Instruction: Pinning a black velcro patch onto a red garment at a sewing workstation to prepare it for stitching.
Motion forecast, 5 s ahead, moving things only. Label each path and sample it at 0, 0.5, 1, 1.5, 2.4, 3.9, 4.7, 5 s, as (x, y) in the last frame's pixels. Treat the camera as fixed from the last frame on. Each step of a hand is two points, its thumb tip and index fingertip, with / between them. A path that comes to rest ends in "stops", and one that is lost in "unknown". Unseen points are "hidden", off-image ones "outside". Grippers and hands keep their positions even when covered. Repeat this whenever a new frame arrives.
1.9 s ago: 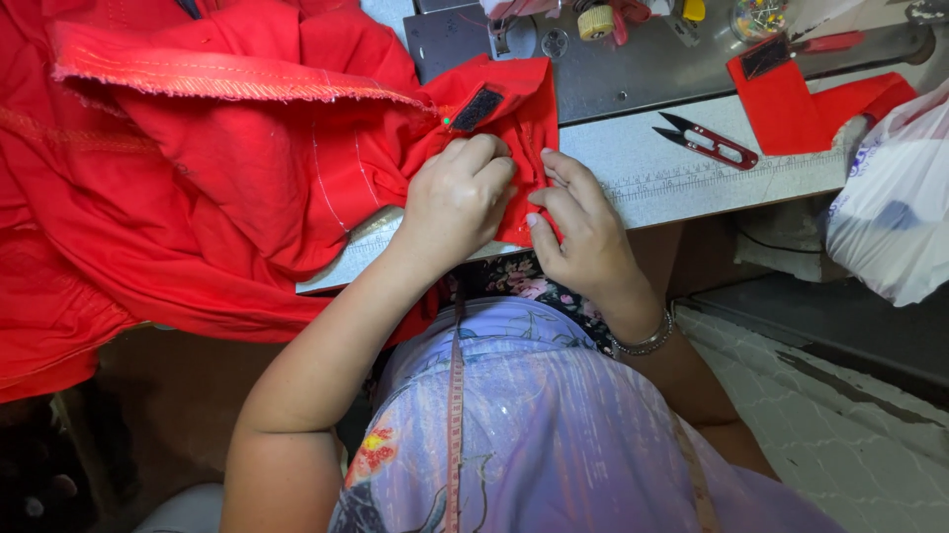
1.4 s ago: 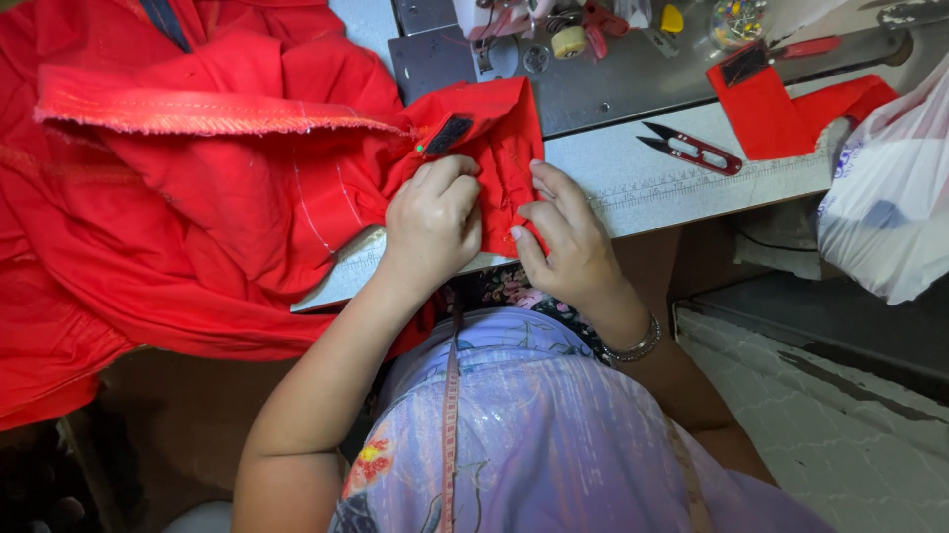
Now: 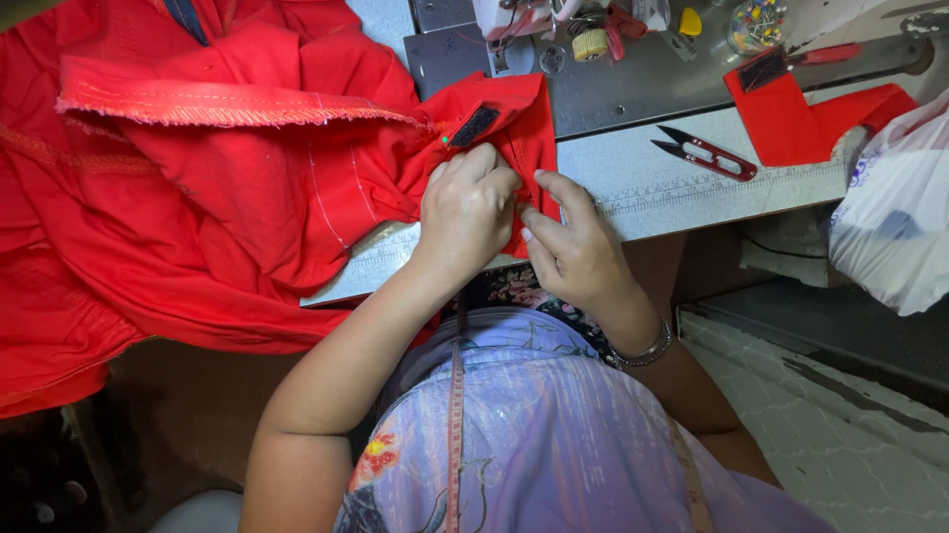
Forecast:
left hand: (506, 187)/(509, 196) (509, 212)/(515, 211) (504, 224)/(512, 204) (486, 223)/(499, 208) (500, 208)/(508, 191) (511, 200)/(510, 197) (519, 212)/(514, 193) (517, 217)/(514, 194)
right hand: (527, 224)/(523, 213) (528, 228)/(524, 210) (529, 219)/(521, 199) (540, 225)/(518, 200) (526, 246)/(510, 237) (532, 256)/(518, 246) (783, 22)/(779, 23) (775, 18)/(775, 17)

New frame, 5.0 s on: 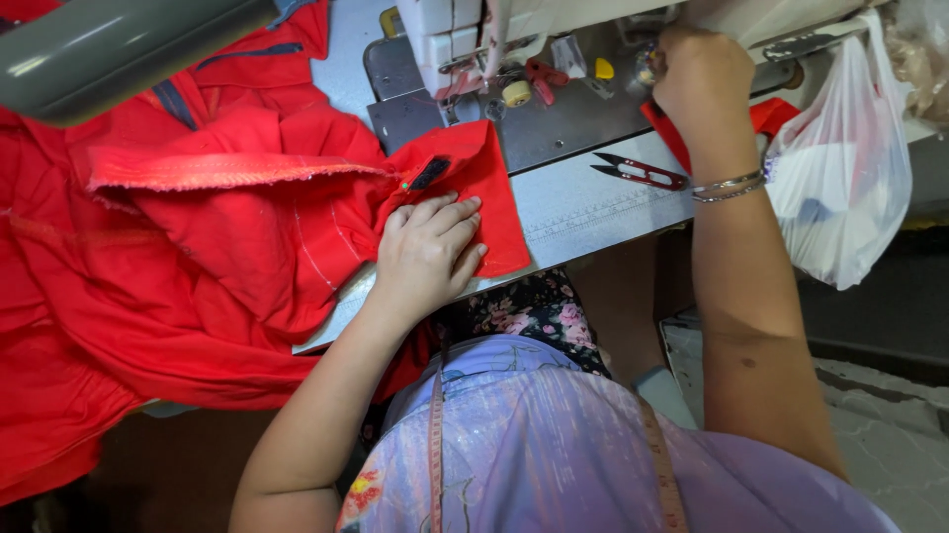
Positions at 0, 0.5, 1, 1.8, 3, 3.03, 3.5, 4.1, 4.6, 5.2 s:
right hand: (666, 61)/(666, 60) (662, 57)/(669, 58) (685, 49)/(672, 52) (675, 57)/(679, 40) (678, 56)/(682, 55) (678, 57)/(681, 56) (634, 87)/(636, 90) (580, 101)/(583, 96) (619, 127)/(613, 135) (505, 208)/(503, 207)

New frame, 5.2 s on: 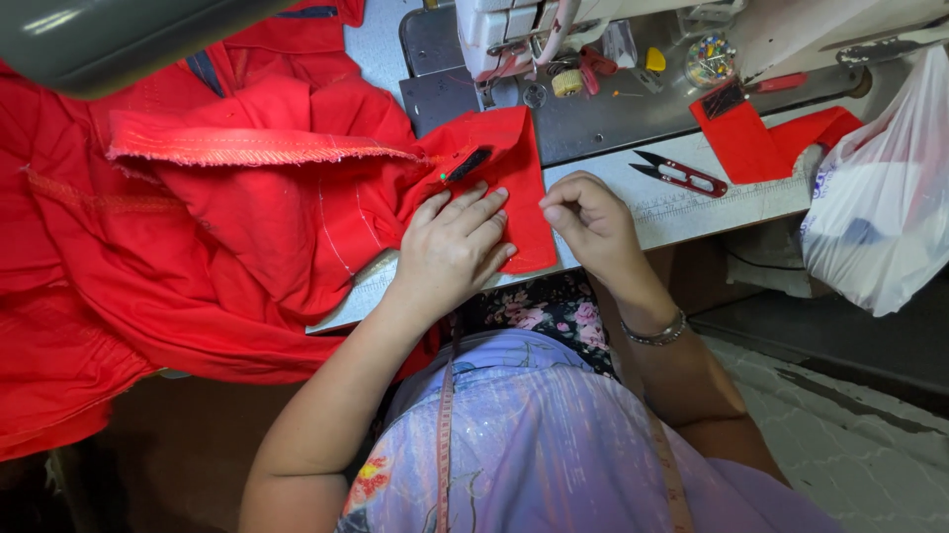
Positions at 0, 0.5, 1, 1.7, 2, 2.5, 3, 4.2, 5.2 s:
right hand: (542, 205)/(539, 203) (528, 199)/(524, 201) (533, 222)/(534, 218) (538, 213)/(537, 215) (549, 209)/(539, 208) (544, 219)/(528, 210) (531, 214)/(529, 215) (522, 223)/(521, 223) (532, 217)/(522, 216)

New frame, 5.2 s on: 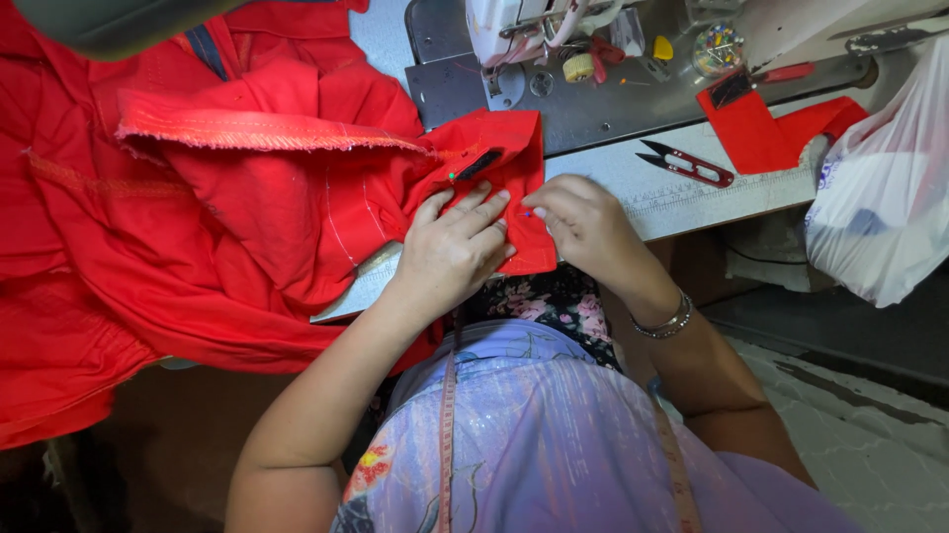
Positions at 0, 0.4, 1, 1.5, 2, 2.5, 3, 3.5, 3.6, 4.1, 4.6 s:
left hand: (512, 243)/(502, 228) (513, 242)/(500, 230) (444, 128)/(452, 99) (419, 127)/(424, 69) (467, 160)/(444, 43) (420, 135)/(405, 41) (489, 190)/(489, 194) (472, 198)/(476, 203) (485, 213)/(490, 219) (478, 238)/(497, 225) (468, 237)/(496, 214)
right hand: (536, 208)/(526, 207) (523, 213)/(525, 214) (505, 279)/(493, 262) (515, 314)/(527, 302) (529, 245)/(513, 222) (515, 221)/(510, 204) (537, 210)/(520, 192) (535, 214)/(513, 206) (531, 216)/(512, 200) (529, 219)/(509, 193) (523, 240)/(524, 201)

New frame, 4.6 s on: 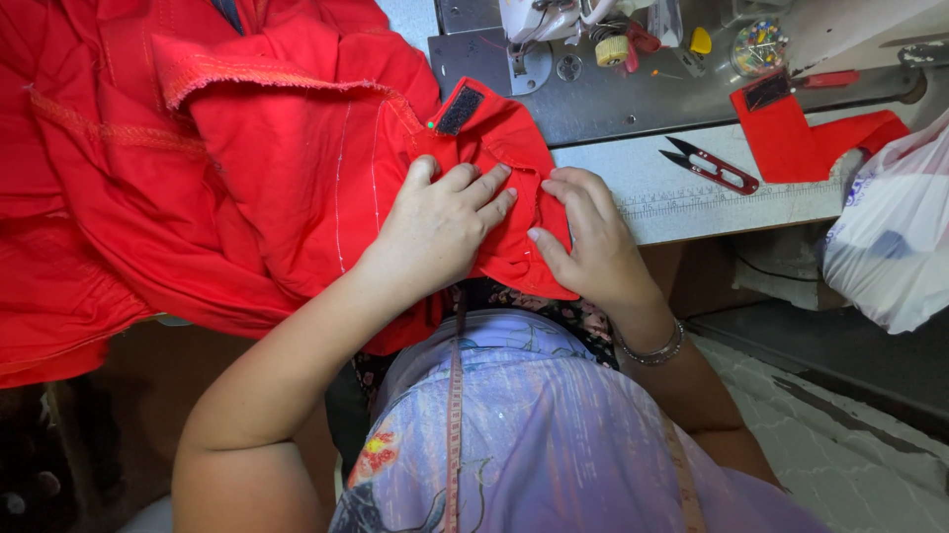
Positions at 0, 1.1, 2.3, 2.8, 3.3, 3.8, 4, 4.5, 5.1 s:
orange-headed pin: (664, 74) (664, 74) (664, 74) (664, 74) (664, 74) (664, 74) (664, 74) (611, 125) (545, 190)
left hand: (480, 219)/(511, 198) (483, 210)/(510, 174) (495, 209)/(495, 192) (515, 208)/(509, 177) (515, 217)/(510, 178) (513, 214)/(511, 173) (512, 215)/(512, 172) (511, 200)/(515, 166) (514, 206)/(515, 174)
right hand: (536, 228)/(542, 186) (544, 273)/(530, 255) (541, 293)/(530, 276) (539, 291)/(532, 280) (538, 290)/(535, 279) (543, 295)/(534, 278) (599, 226)/(602, 202) (667, 78)/(665, 80) (550, 177)/(544, 184)

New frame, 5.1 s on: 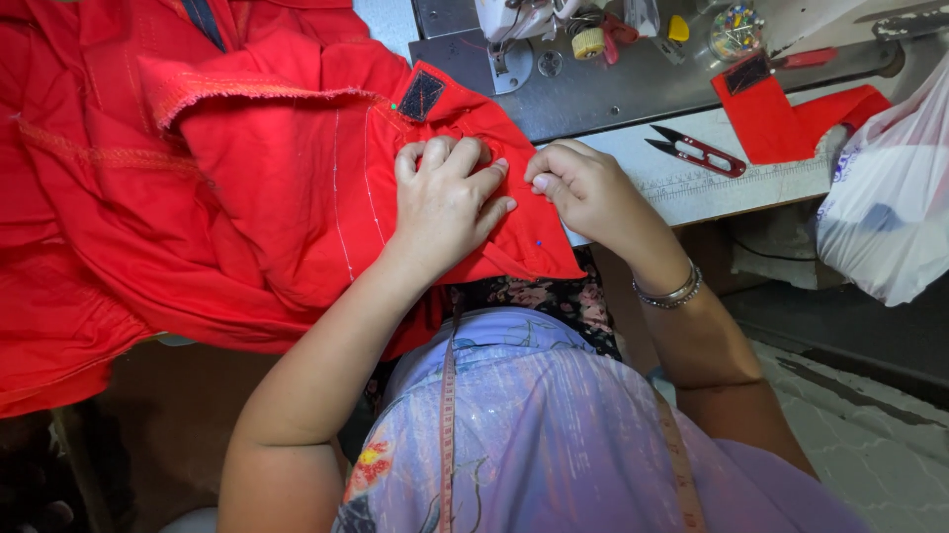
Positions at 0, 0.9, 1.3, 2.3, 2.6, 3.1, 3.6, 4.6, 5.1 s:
left hand: (503, 204)/(501, 172) (504, 206)/(502, 171) (505, 208)/(503, 172) (494, 207)/(499, 198) (495, 207)/(502, 193) (495, 215)/(501, 196) (495, 221)/(501, 198) (490, 218)/(506, 199) (489, 217)/(501, 202)

